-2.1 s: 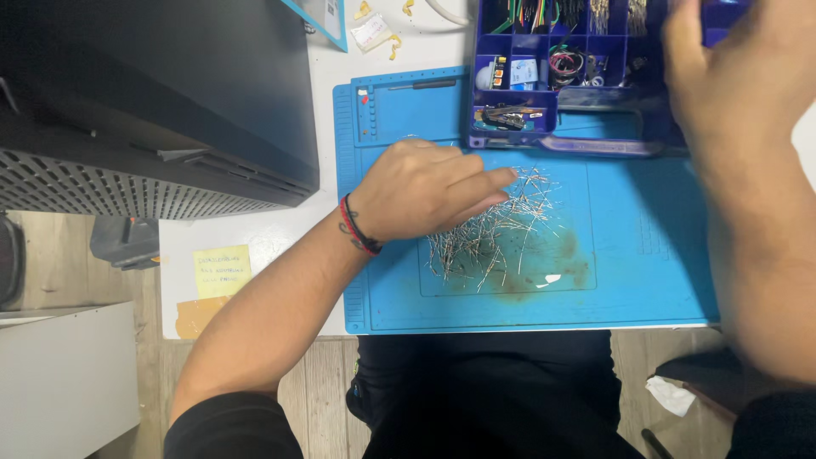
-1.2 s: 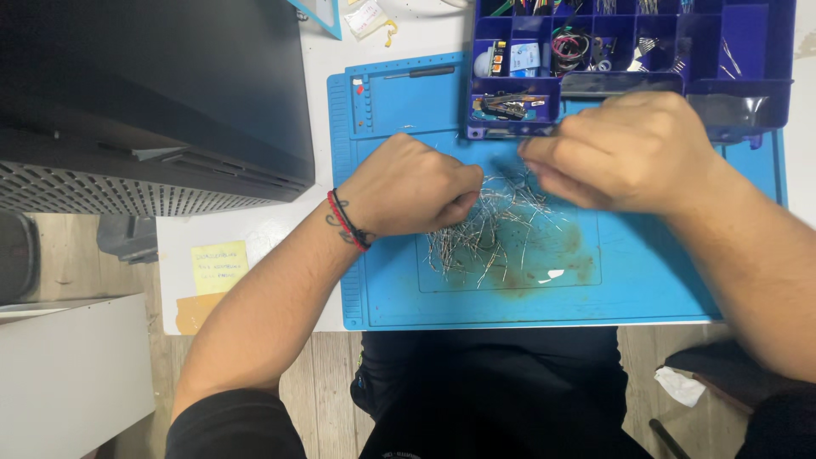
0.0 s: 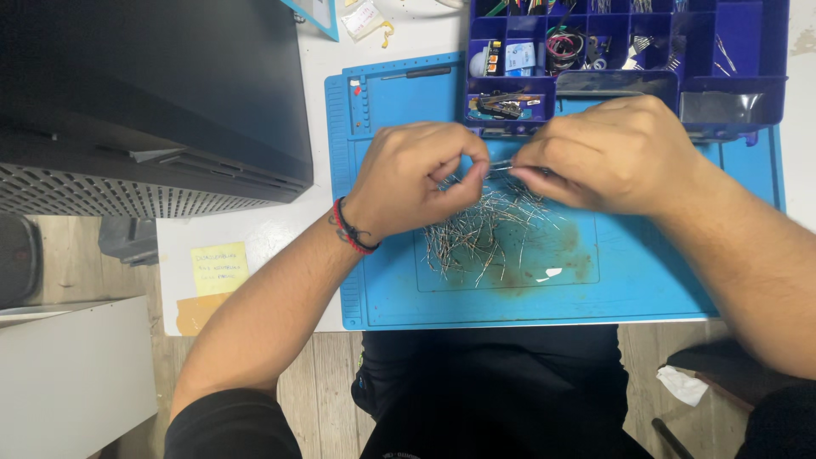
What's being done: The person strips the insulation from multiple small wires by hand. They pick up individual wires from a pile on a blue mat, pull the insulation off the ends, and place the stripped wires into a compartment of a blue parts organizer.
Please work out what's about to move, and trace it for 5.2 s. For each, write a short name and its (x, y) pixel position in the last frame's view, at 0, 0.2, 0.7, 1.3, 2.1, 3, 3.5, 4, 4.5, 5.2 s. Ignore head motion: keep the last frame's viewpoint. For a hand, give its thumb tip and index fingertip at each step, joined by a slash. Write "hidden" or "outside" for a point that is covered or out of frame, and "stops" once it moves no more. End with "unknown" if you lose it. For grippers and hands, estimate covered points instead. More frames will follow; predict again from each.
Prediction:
thin silver wire: (500, 166) (502, 156) (507, 139) (503, 150) (507, 126) hidden hidden hidden hidden hidden
thin silver wire: hidden hidden hidden hidden hidden hidden hidden (515, 151) (504, 165) (516, 164)
left hand: (477, 163)/(479, 171) (474, 148)/(472, 156) (476, 138)/(488, 127) (490, 150)/(490, 149) (483, 143)/(482, 137) (495, 172)/(503, 170) (495, 179)/(506, 175) (489, 157)/(496, 151) (496, 167)/(490, 164) (500, 179)/(487, 157)
right hand: (511, 163)/(528, 158) (512, 146)/(528, 137) (520, 134)/(529, 122) (508, 151)/(522, 136) (531, 109)/(538, 110) outside (693, 25)/(702, 15) (519, 171)/(540, 120) (509, 162)/(519, 152) (529, 157)/(540, 151)

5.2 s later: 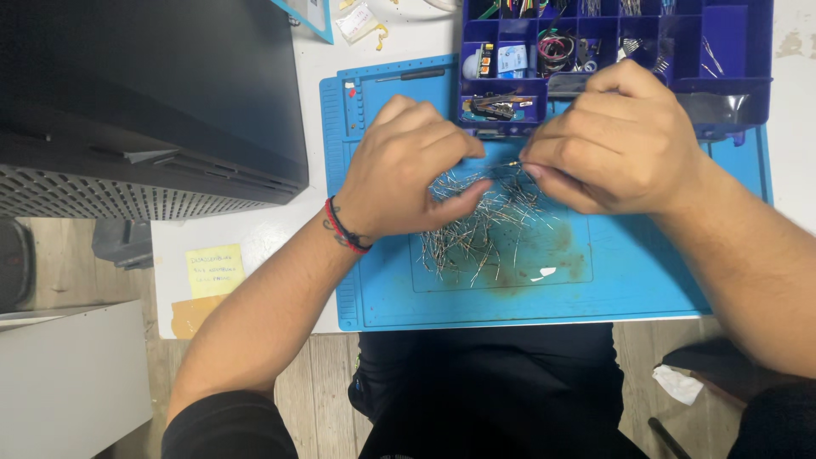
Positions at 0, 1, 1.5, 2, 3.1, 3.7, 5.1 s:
left hand: (493, 179)/(480, 158) (485, 157)/(484, 160) (493, 164)/(487, 141) (492, 168)/(482, 151) (495, 217)/(455, 206) (493, 219)/(459, 208) (496, 177)/(489, 169)
right hand: (522, 158)/(533, 152) (511, 161)/(513, 161) outside/(668, 8) unknown

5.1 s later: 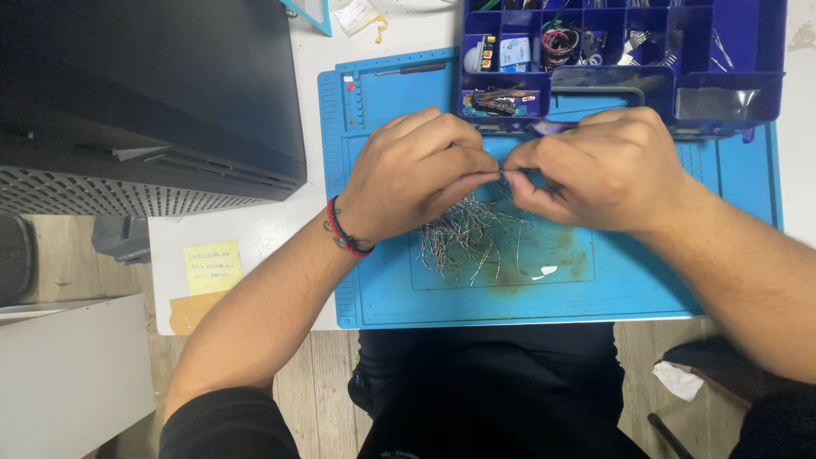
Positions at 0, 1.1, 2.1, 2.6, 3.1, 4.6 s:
thin silver wire: (501, 172) (504, 165) (507, 184) (510, 188) (507, 174) (499, 178)
left hand: (496, 174)/(489, 165) (491, 171)/(491, 168) (498, 188)/(501, 182) (499, 188)/(506, 185) (500, 182)/(495, 174) (501, 188)/(501, 177)
right hand: (512, 159)/(525, 166) (510, 159)/(520, 160) (508, 178)/(523, 175) (516, 168)/(521, 180) (512, 161)/(523, 166) (509, 168)/(520, 169)

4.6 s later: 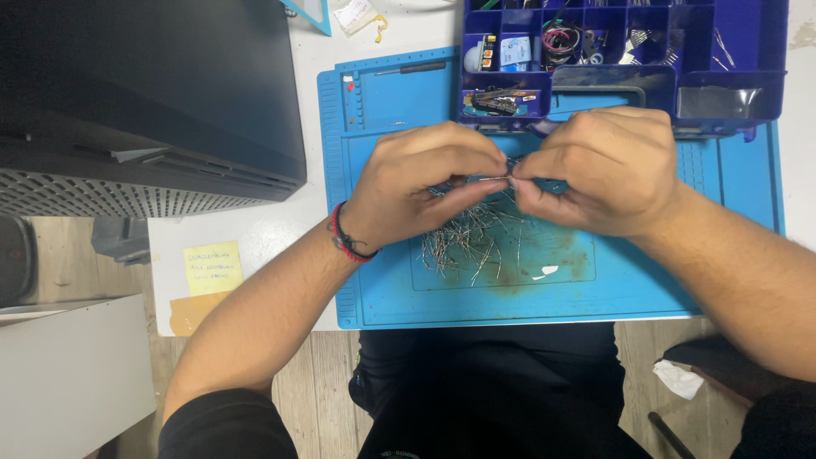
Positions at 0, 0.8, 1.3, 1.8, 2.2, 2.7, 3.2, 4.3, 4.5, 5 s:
left hand: (502, 188)/(502, 177) (476, 141)/(476, 138) (495, 175)/(486, 190) (508, 243)/(518, 208) (512, 268)/(516, 207) (506, 240)/(484, 203) (504, 229)/(471, 210) (501, 215)/(467, 200) (501, 201)/(475, 185) (503, 182)/(476, 184)

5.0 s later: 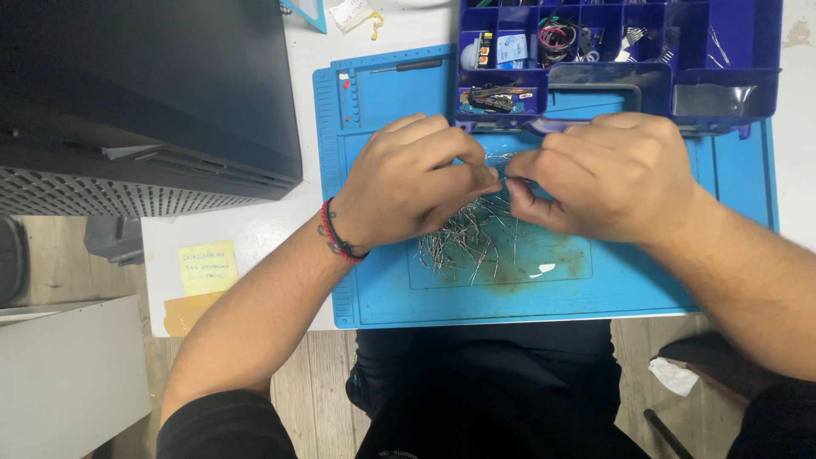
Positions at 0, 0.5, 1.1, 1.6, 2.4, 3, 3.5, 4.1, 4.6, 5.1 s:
left hand: (500, 180)/(473, 182) (497, 179)/(486, 177) (499, 181)/(502, 170) (495, 180)/(504, 174) (495, 178)/(498, 173) (496, 175)/(492, 170) (495, 179)/(497, 174) (496, 183)/(499, 181) (499, 184)/(500, 174) (498, 188)/(500, 182)

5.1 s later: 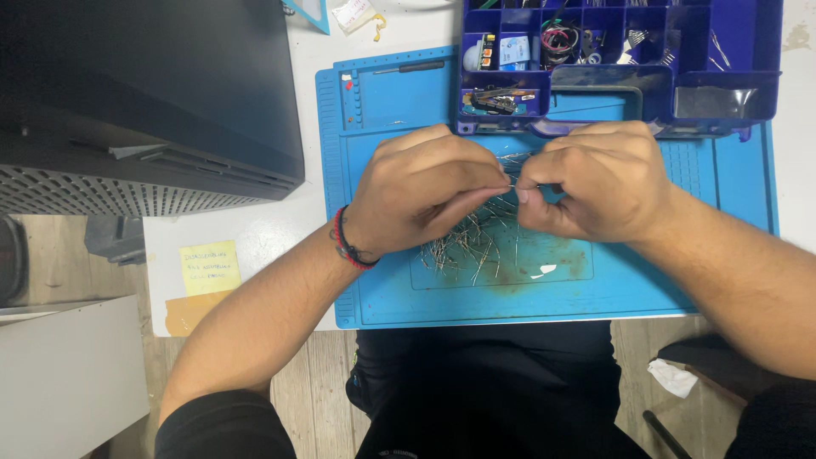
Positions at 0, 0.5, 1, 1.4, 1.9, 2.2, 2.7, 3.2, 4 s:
left hand: (501, 189)/(502, 183) (499, 186)/(497, 186) (499, 185)/(496, 185) (495, 161)/(483, 99) (507, 191)/(505, 176) (508, 200)/(510, 186) (505, 221)/(493, 213) (531, 235)/(528, 237) (533, 225)/(537, 229)
right hand: (525, 177)/(531, 175) (531, 181)/(538, 177) (533, 173)/(544, 175) (658, 31)/(680, 26) unknown

